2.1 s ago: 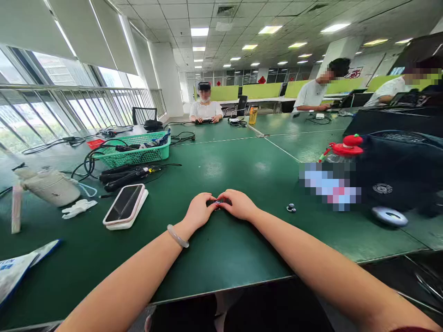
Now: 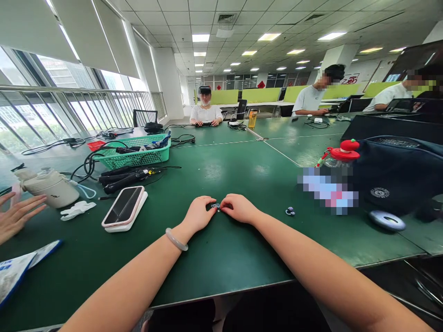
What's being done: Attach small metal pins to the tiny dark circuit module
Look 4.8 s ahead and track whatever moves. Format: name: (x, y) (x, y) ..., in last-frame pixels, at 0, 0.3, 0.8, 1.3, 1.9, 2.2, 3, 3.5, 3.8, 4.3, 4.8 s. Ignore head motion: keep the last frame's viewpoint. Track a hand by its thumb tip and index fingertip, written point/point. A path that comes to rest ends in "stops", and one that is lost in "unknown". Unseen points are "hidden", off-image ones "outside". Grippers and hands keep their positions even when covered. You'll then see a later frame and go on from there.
right hand: (223, 209)/(222, 210) (223, 209)/(221, 210) (223, 209)/(221, 210) (224, 209)/(221, 209) (224, 209)/(221, 210) (225, 209)/(222, 210) (225, 206)/(223, 208) (224, 204)/(223, 206) (223, 203)/(222, 206) (225, 204)/(218, 199) (224, 203)/(220, 203)

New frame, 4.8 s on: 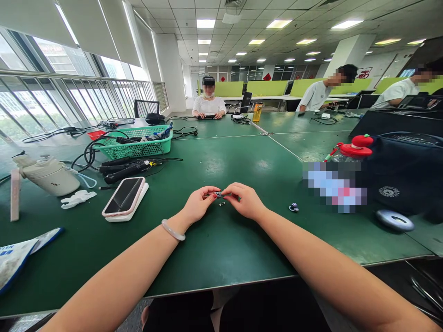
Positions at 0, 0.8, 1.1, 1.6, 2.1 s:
right hand: (226, 196)/(222, 196) (226, 196)/(223, 195) (225, 195)/(221, 192) (243, 191)/(239, 187) (297, 212)/(295, 211)

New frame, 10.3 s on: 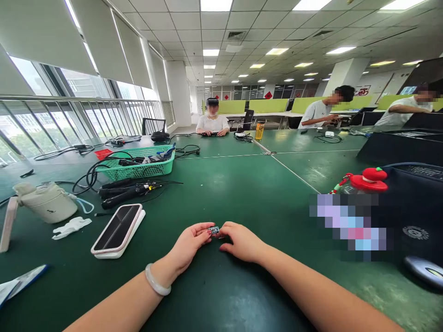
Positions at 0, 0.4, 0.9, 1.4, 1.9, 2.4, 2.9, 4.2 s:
tiny dark circuit module: (214, 231) (214, 227) (218, 217) (217, 220) (218, 220) (217, 220) (218, 220) (223, 224)
left hand: (213, 231)/(215, 224) (215, 229)/(216, 223) (217, 220)/(219, 213) (216, 222)/(218, 215) (217, 222)/(219, 215) (216, 223)/(219, 215) (217, 223)/(220, 216) (220, 228)/(223, 219)
right hand: (222, 248)/(217, 239) (222, 237)/(217, 241) (227, 231)/(222, 233) (228, 233)/(224, 232) (230, 230)/(228, 234) (229, 230)/(227, 235) (229, 232)/(227, 235) (226, 232)/(223, 223)

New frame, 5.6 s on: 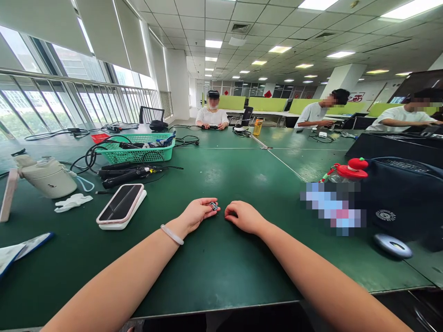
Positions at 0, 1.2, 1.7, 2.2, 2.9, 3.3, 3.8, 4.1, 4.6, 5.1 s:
tiny dark circuit module: (214, 206) (219, 208) (218, 206) (214, 208) (212, 209) hidden hidden hidden hidden (207, 216)
left hand: (216, 207)/(218, 201) (221, 215)/(223, 206) (222, 212)/(221, 203) (221, 210)/(218, 203) (218, 210)/(219, 206) (167, 198)/(174, 194) (163, 199)/(168, 197) (165, 201)/(168, 198) (171, 196)/(172, 194) (212, 198)/(216, 196)
right hand: (227, 217)/(227, 218) (226, 207)/(225, 210) (227, 203)/(223, 196) (218, 204)/(216, 191) (213, 215)/(210, 201) (219, 209)/(217, 199) (220, 208)/(217, 199) (221, 208)/(217, 200) (222, 208)/(218, 200) (218, 217)/(215, 210)

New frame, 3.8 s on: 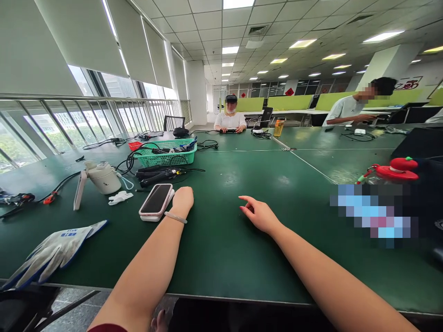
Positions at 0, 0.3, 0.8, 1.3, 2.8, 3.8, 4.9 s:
tiny dark circuit module: hidden hidden hidden (230, 214) (240, 221) (240, 207) (240, 207)
left hand: (189, 198)/(193, 196) (190, 199)/(193, 196) (196, 195)/(196, 193) (235, 197)/(238, 196) (235, 199)/(237, 200) (242, 212)/(244, 204) (242, 214)/(245, 201)
right hand: (242, 207)/(239, 199) (243, 207)/(239, 200) (244, 207)/(240, 199) (240, 216)/(237, 209) (241, 226)/(238, 221) (246, 207)/(245, 210) (243, 206)/(245, 211)

